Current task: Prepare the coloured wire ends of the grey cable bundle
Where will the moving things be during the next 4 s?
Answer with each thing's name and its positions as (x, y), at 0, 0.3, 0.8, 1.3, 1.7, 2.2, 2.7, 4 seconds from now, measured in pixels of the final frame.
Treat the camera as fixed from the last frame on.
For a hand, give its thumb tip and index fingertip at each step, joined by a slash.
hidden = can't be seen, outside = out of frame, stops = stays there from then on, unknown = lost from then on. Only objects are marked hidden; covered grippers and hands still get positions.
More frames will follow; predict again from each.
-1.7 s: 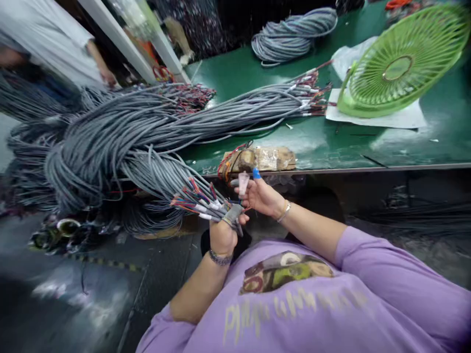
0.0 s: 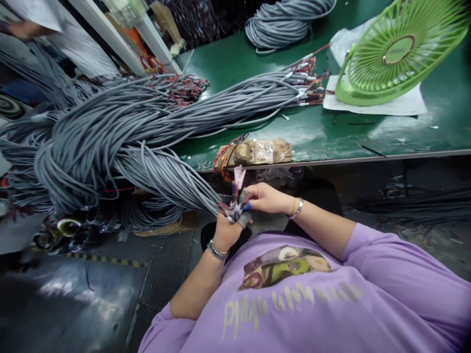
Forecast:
grey cable bundle with coloured wire ends: (171, 176) (167, 176) (166, 176) (164, 176) (164, 176) (163, 177) (165, 177) (162, 173)
left hand: (254, 215)/(251, 213) (241, 203)/(242, 207) (239, 206)/(238, 209) (234, 202)/(237, 208) (235, 201)/(238, 209) (234, 203)/(237, 210) (236, 203)/(237, 210) (235, 196)/(237, 203)
right hand: (240, 209)/(243, 208) (248, 203)/(247, 196) (235, 200)/(241, 201) (240, 198)/(243, 199) (239, 198)/(241, 198) (237, 196)/(242, 198) (234, 200)/(243, 199) (240, 170)/(247, 183)

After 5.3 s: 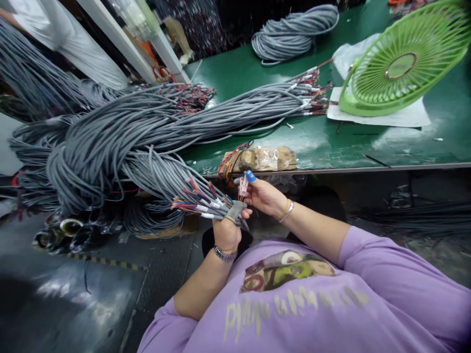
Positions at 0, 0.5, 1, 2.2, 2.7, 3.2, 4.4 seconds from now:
right hand: (245, 171)/(238, 183) (247, 168)/(240, 183) (244, 175)/(239, 184) (246, 168)/(237, 183) (246, 173)/(238, 182) (245, 173)/(239, 183) (262, 190)/(255, 192)

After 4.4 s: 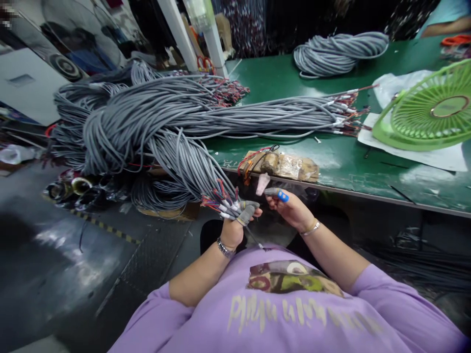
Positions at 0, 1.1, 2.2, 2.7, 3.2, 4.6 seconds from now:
grey cable bundle with coloured wire ends: (191, 166) (201, 169) (198, 168) stops
left hand: (252, 207)/(256, 206) (250, 211)/(252, 209) (258, 213)/(254, 208) (258, 210)/(256, 214) (258, 209)/(255, 208) (258, 197)/(252, 204)
right hand: (278, 195)/(269, 196) (268, 229)/(264, 219) (260, 229)/(263, 229) (255, 229)/(261, 230) (258, 222)/(257, 218) (268, 171)/(256, 186)

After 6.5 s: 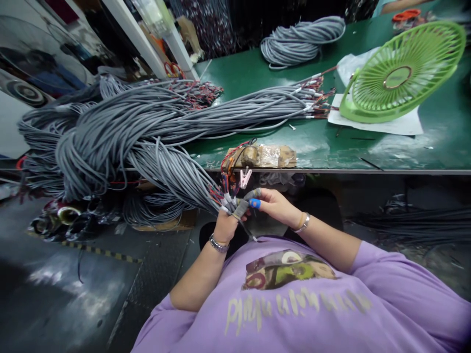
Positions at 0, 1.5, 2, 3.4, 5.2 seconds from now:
grey cable bundle with coloured wire ends: (179, 174) (151, 188) (169, 183) (150, 176) hidden
left hand: (247, 203)/(247, 209) (208, 232)/(207, 224) (228, 235)/(227, 222) (201, 208)/(210, 200) unknown
right hand: (250, 203)/(249, 204) (269, 194)/(271, 194) (215, 240)/(215, 236) (234, 223)/(237, 227) (231, 203)/(237, 203)

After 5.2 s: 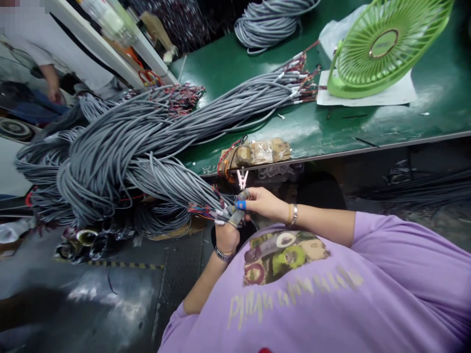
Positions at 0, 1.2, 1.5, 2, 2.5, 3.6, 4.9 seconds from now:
right hand: (233, 206)/(240, 204) (234, 206)/(245, 204) (233, 206)/(244, 205) (235, 207)/(246, 206) (239, 213)/(249, 211) (242, 163)/(237, 181) (241, 169)/(237, 181)

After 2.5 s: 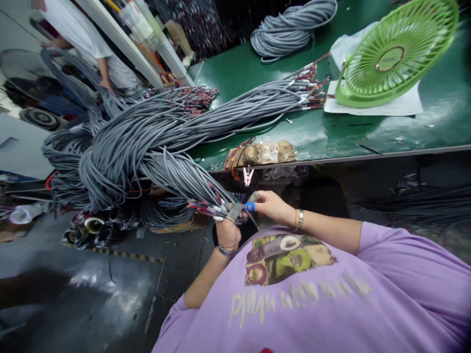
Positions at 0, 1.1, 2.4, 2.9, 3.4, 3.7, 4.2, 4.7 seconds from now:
left hand: (240, 202)/(239, 209) (247, 198)/(243, 204) (247, 195)/(244, 204) (248, 196)/(246, 202) (246, 200)/(244, 210) (246, 196)/(245, 204) (247, 194)/(244, 203) (247, 198)/(246, 207)
right hand: (242, 207)/(252, 207) (248, 161)/(243, 178) (248, 167)/(243, 179) (248, 160)/(243, 177) (248, 165)/(244, 178) (248, 168)/(244, 180) (248, 163)/(242, 177) (251, 164)/(242, 177)

